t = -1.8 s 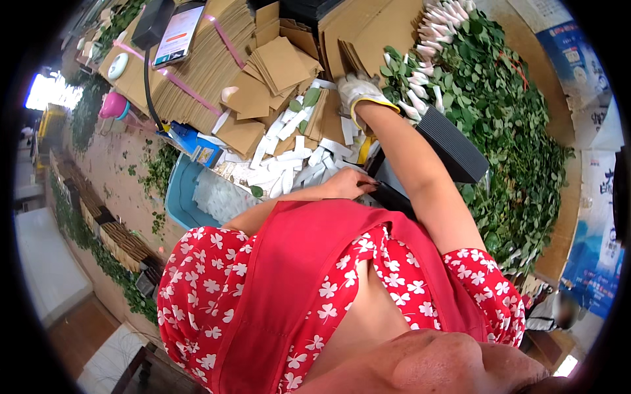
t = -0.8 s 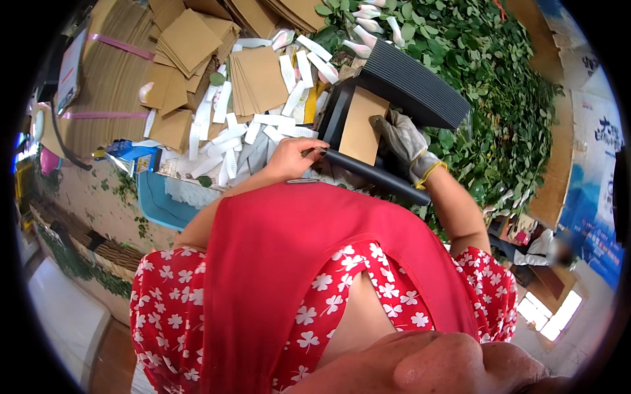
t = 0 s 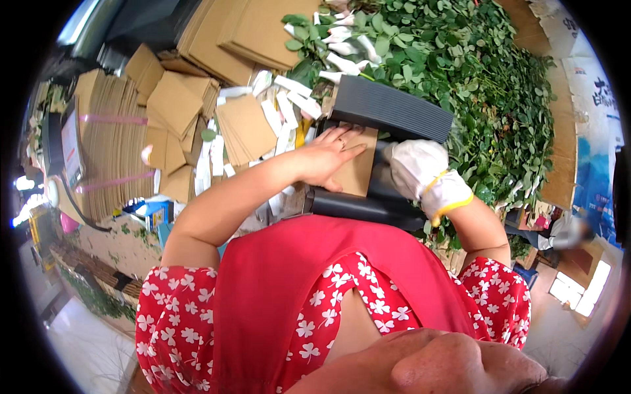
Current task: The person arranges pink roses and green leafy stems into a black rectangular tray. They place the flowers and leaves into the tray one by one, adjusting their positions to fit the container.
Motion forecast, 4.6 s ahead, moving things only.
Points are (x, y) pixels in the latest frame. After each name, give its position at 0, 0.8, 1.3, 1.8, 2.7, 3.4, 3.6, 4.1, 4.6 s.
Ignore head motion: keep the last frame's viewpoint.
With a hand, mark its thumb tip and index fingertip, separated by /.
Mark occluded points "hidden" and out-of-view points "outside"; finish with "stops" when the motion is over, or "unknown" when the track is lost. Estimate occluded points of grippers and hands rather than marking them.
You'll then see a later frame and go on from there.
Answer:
pink rose with leafy stem: hidden hidden hidden outside (403, 25) (531, 69) (428, 177) (390, 197) (381, 196)
left hand: (336, 188)/(364, 145) (324, 193)/(343, 174) (333, 182)/(345, 171) (324, 97)/(340, 86) (350, 54)/(359, 47) (351, 34)/(359, 26) (341, 196)/(359, 186) (319, 188)/(346, 169) (323, 189)/(340, 185)
right hand: (378, 174)/(395, 171) (451, 54)/(444, 46) (431, 63)/(425, 39) (496, 29)/(500, 23) (417, 30)/(414, 23) (563, 127)/(569, 110) (477, 206)/(481, 196) (457, 74)/(452, 61) (430, 35)/(428, 31)

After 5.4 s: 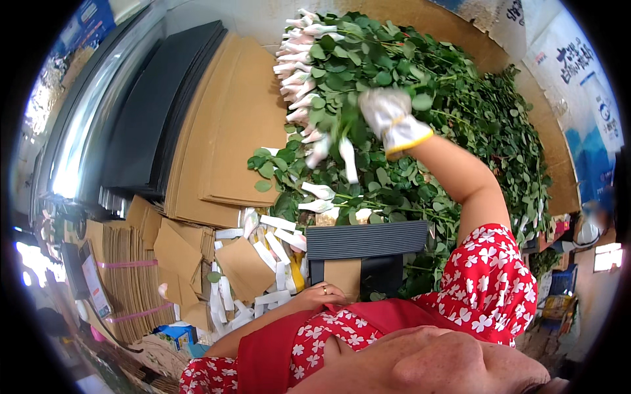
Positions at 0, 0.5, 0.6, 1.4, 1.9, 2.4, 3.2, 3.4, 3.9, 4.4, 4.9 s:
pink rose with leafy stem: (347, 116) (366, 49) (360, 58) (379, 39) (441, 241) (386, 290) (373, 276) (373, 276) (373, 276) (373, 276) hidden
pair of pink roses with leafy stems: hidden hidden hidden hidden hidden hidden (435, 224) (380, 257) (385, 253) stops
left hand: (330, 308)/(344, 303) (324, 310)/(337, 306) (324, 308)/(337, 305) (332, 309)/(347, 301) (327, 309)/(338, 293) (328, 312)/(339, 300) (328, 307)/(336, 280) (321, 293)/(326, 269) (317, 286)/(326, 265) (322, 283)/(333, 256) (307, 249)/(318, 227)
right hand: (375, 103)/(378, 105) (375, 58)/(375, 52) (381, 72)/(376, 61) (394, 73)/(397, 62) (475, 248)/(473, 247) (435, 263)/(430, 255) (503, 234)/(494, 219) (425, 259)/(421, 254) (435, 213)/(429, 200) (408, 211)/(406, 194) (423, 251)/(422, 238)

